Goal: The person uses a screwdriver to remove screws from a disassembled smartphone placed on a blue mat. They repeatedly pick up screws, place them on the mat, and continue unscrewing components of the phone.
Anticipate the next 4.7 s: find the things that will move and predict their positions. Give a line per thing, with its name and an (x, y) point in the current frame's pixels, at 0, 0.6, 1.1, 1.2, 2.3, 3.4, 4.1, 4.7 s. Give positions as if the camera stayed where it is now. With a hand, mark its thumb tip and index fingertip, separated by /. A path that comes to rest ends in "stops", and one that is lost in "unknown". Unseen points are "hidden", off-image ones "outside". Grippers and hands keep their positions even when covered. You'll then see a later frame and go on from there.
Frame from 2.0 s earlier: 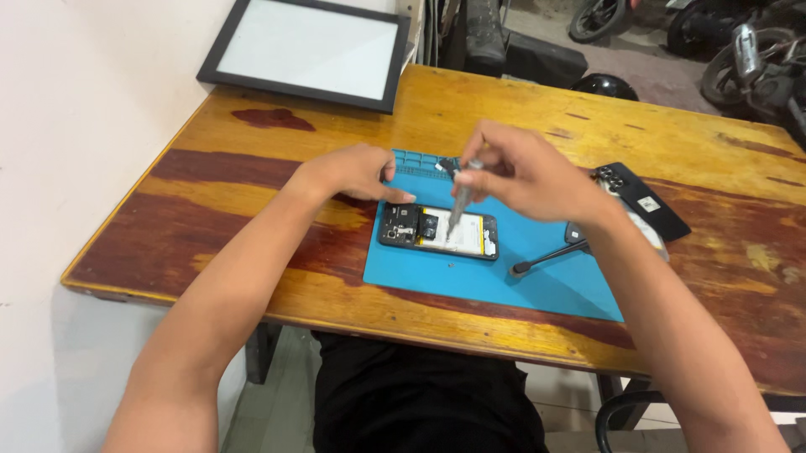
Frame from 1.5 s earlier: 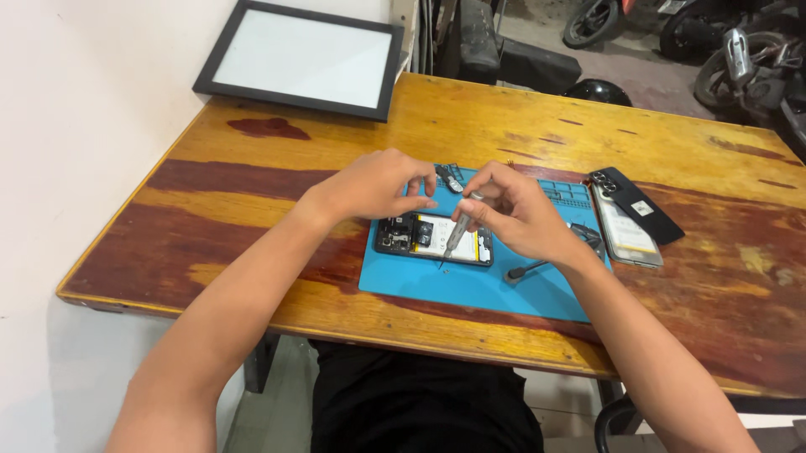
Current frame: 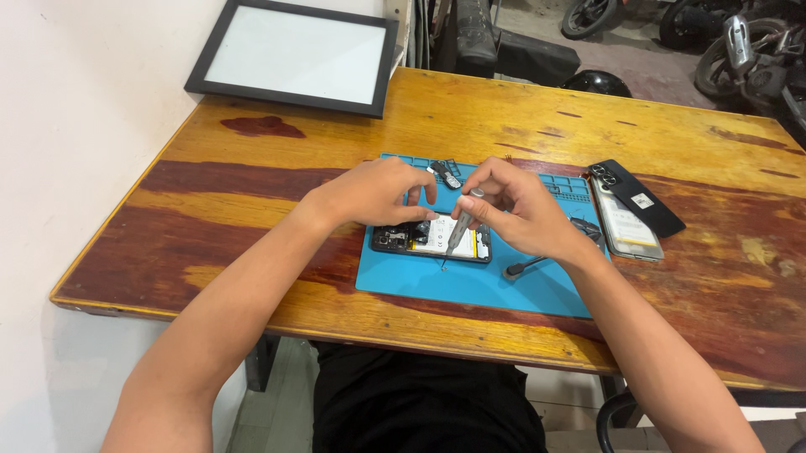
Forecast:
silver precision screwdriver: (461, 225) (460, 225) (475, 211) (476, 211) (480, 202) (482, 196) (480, 191) (414, 154)
left hand: (433, 221)/(425, 206) (430, 225)/(426, 208) (439, 269)/(443, 255) (443, 269)/(446, 254) (445, 242)/(442, 246) (436, 232)/(439, 237) (436, 227)/(436, 234) (401, 202)/(402, 195)
right hand: (465, 202)/(469, 198) (465, 202)/(469, 197) (485, 184)/(489, 178) (486, 185)/(491, 178) (496, 172)/(502, 167) (498, 177)/(511, 165) (493, 175)/(509, 160) (409, 138)/(410, 114)

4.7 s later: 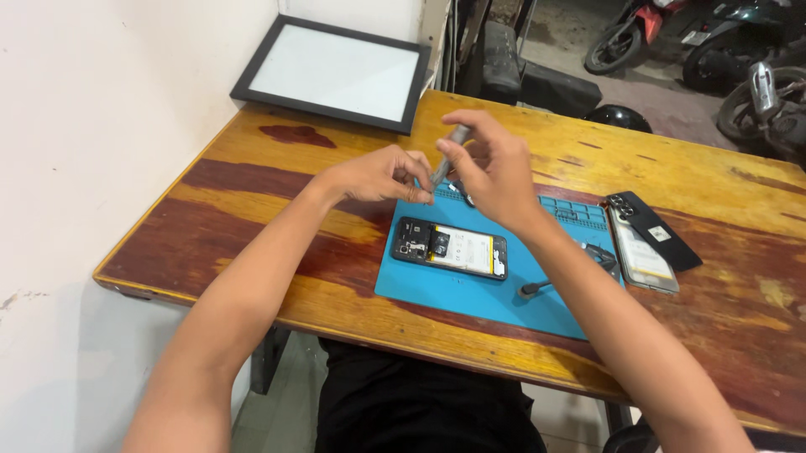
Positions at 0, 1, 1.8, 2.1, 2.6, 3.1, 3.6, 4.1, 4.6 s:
silver precision screwdriver: (447, 161) (423, 181) (433, 194) (435, 196) (434, 200) (435, 209) stops
left hand: (428, 206)/(430, 200) (415, 213)/(410, 208) (425, 224)/(433, 210) (428, 227)/(434, 215) (428, 228)/(442, 206) (423, 205)/(430, 195) (423, 227)/(425, 198) (421, 227)/(424, 197) (425, 220)/(424, 197)
right hand: (444, 146)/(447, 123) (418, 171)/(418, 149) (421, 180)/(423, 166) (423, 181)/(425, 168) (423, 183)/(417, 172) (431, 184)/(414, 167) (447, 181)/(427, 170) (442, 186)/(426, 176) (439, 179)/(424, 176)

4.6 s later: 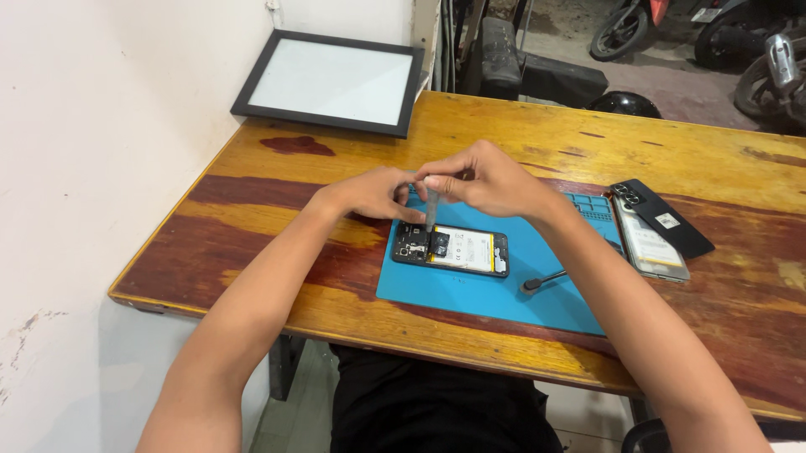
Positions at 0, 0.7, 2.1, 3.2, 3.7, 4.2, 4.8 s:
silver precision screwdriver: (431, 211) (427, 215) (478, 211) (487, 209) (491, 207) (497, 198) (513, 178)
left hand: (421, 224)/(420, 201) (416, 223)/(414, 203) (445, 267)/(454, 258) (460, 275)/(464, 267) (459, 265)/(456, 263) (471, 229)/(467, 228) (471, 204)/(465, 219)
right hand: (427, 182)/(414, 180) (411, 208)/(412, 198) (467, 198)/(467, 188) (474, 195)/(481, 189) (479, 195)/(486, 187) (486, 186)/(490, 173) (508, 164)/(512, 150)

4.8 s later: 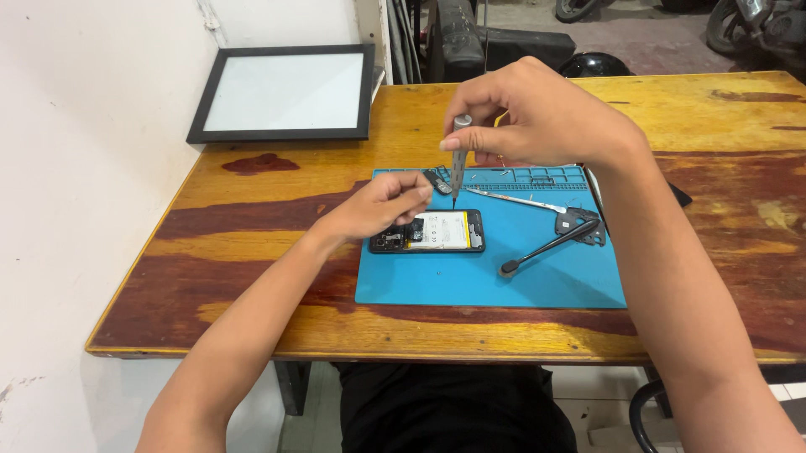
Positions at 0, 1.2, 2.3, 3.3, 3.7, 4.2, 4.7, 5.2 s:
silver precision screwdriver: (458, 160) (454, 130) (438, 126) (436, 121) (432, 121) (434, 125) (439, 151) (469, 178)
left hand: (430, 191)/(429, 207) (428, 178)/(436, 193) (404, 160)/(409, 184) (402, 154)/(409, 175) (399, 153)/(408, 172) (407, 162)/(413, 182) (431, 195)/(429, 209) (447, 259)/(452, 211)
right hand: (449, 146)/(453, 130) (452, 112)/(454, 98) (445, 110)/(449, 96) (440, 106)/(447, 90) (435, 101)/(442, 87) (434, 104)/(439, 91) (433, 136)/(435, 121) (455, 161)/(467, 146)

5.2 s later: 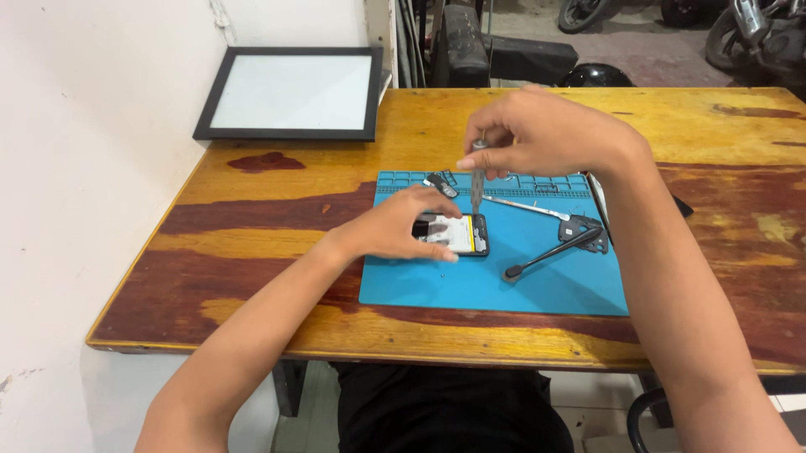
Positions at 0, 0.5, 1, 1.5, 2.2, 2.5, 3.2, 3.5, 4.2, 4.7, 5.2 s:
opened smartphone with exposed battery: (431, 234) (422, 235) (416, 238) stops
left hand: (452, 264)/(458, 216) (430, 264)/(444, 226) (448, 261)/(454, 235) (446, 277)/(455, 242) (447, 277)/(456, 242) (446, 274)/(454, 241) (449, 264)/(453, 214) (448, 268)/(447, 219) stops
right hand: (464, 167)/(476, 153) (472, 182)/(486, 171) (460, 171)/(490, 176) (458, 167)/(484, 174) (455, 164)/(478, 173) (456, 162)/(478, 170) (455, 166)/(478, 174) (463, 162)/(488, 168) (456, 171)/(486, 176) (455, 157)/(481, 163) (476, 154)/(479, 153)

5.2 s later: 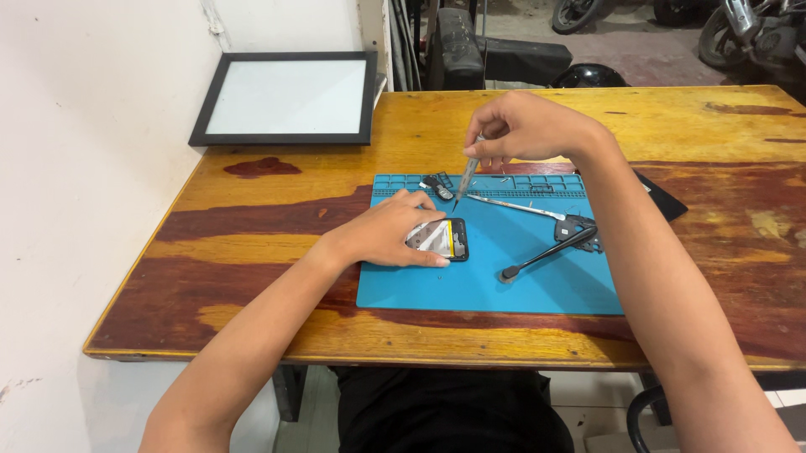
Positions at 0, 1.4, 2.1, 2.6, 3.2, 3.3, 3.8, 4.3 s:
silver precision screwdriver: (470, 171) (473, 199) (472, 200) (483, 197) stops
right hand: (470, 154)/(473, 153) (473, 178)/(476, 181) (470, 177)/(474, 180) (494, 171)/(486, 178) (496, 171)/(488, 179) (493, 171)/(487, 181) (488, 172)/(482, 181) (487, 168)/(482, 179)

